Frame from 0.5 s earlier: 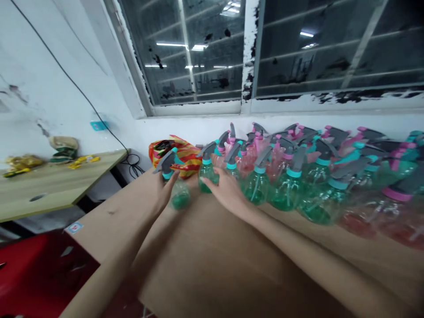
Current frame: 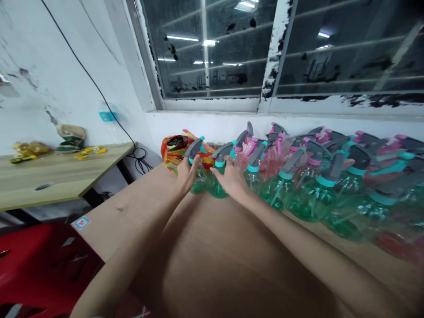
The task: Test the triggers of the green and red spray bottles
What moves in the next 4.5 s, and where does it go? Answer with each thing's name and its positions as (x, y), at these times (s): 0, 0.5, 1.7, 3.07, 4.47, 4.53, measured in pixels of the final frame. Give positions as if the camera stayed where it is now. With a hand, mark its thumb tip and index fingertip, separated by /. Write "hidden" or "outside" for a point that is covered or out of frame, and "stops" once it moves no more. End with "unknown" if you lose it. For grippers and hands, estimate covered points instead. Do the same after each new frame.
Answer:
green spray bottle with grey head: (219, 177) (240, 222) (357, 275) (370, 279) (364, 275) (361, 275)
left hand: (197, 160)/(194, 156) (187, 167)/(182, 159) (383, 264)/(404, 274) outside (396, 268)/outside (390, 267)/(423, 246)
right hand: (214, 168)/(222, 158) (233, 223)/(245, 206) (380, 282)/(362, 252) stops

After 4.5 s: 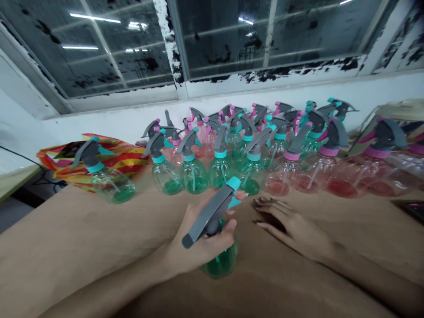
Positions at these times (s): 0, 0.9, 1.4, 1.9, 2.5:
left hand: (231, 224)/(246, 198) (230, 220)/(238, 203) (227, 219)/(230, 213) unknown

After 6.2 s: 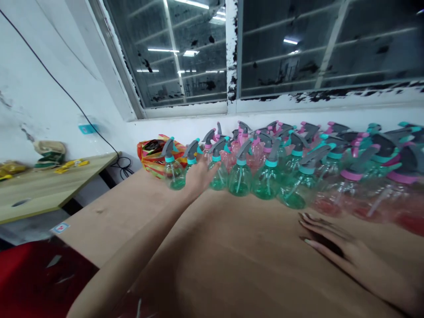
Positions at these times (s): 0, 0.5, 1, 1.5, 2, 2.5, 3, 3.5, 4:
green spray bottle with grey head: (218, 170) (218, 173) (220, 171) (226, 204) (241, 220) (255, 220) (264, 226) stops
left hand: (216, 167)/(210, 163) (216, 168)/(211, 163) (220, 167)/(216, 161) (230, 194)/(215, 202) (258, 208)/(258, 170) (269, 202)/(281, 191) (283, 204)/(285, 210) (274, 213)/(284, 203) (282, 214)/(292, 200)

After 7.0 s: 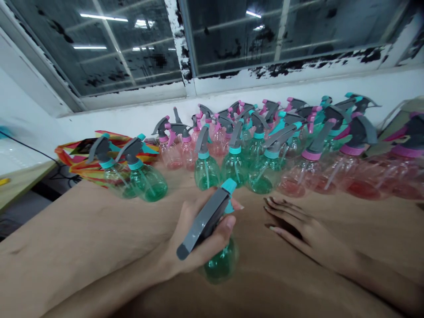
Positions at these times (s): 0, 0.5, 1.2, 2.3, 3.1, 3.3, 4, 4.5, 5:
green spray bottle with grey head: (216, 242) (217, 242) (218, 241) hidden (171, 207) (170, 189) (175, 171) stops
green spray bottle with grey head: (206, 168) (206, 168) (206, 168) (206, 168) (206, 168) (206, 168) (206, 168) (206, 170) (208, 192)

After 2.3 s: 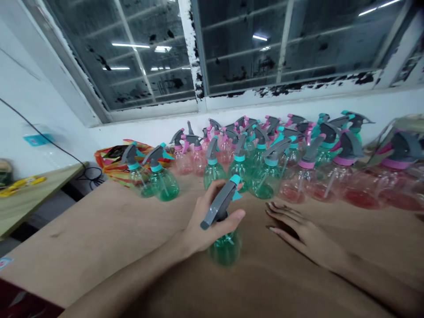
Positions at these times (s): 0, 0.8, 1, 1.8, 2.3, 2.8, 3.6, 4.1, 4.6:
green spray bottle with grey head: hidden (184, 205) (184, 189) (188, 175) stops
green spray bottle with grey head: (213, 170) (213, 170) (213, 170) (213, 170) (215, 175) (216, 193) (239, 227) stops

